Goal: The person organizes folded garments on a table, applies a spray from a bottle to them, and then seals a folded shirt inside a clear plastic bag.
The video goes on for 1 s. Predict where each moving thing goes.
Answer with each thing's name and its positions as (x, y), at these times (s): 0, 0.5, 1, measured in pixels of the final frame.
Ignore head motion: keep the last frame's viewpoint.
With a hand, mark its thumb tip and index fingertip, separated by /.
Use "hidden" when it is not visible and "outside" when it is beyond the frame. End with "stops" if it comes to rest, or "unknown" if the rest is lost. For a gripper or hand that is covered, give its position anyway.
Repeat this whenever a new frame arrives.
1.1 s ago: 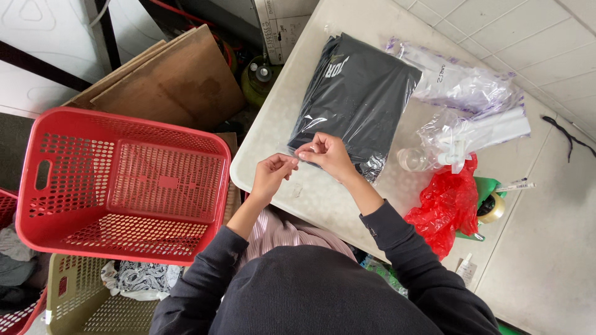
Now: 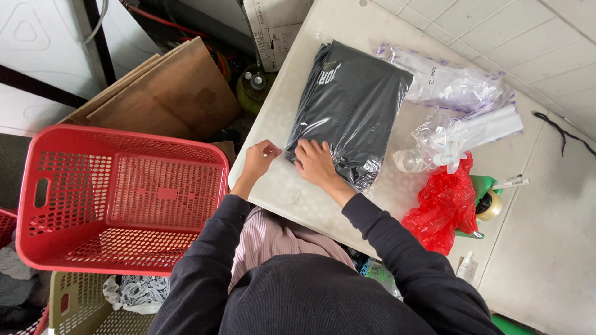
left hand: (281, 153)/(277, 151) (279, 151)/(275, 149) (292, 152)/(292, 143)
right hand: (298, 160)/(301, 157) (300, 140)/(300, 145) (337, 147)/(343, 149)

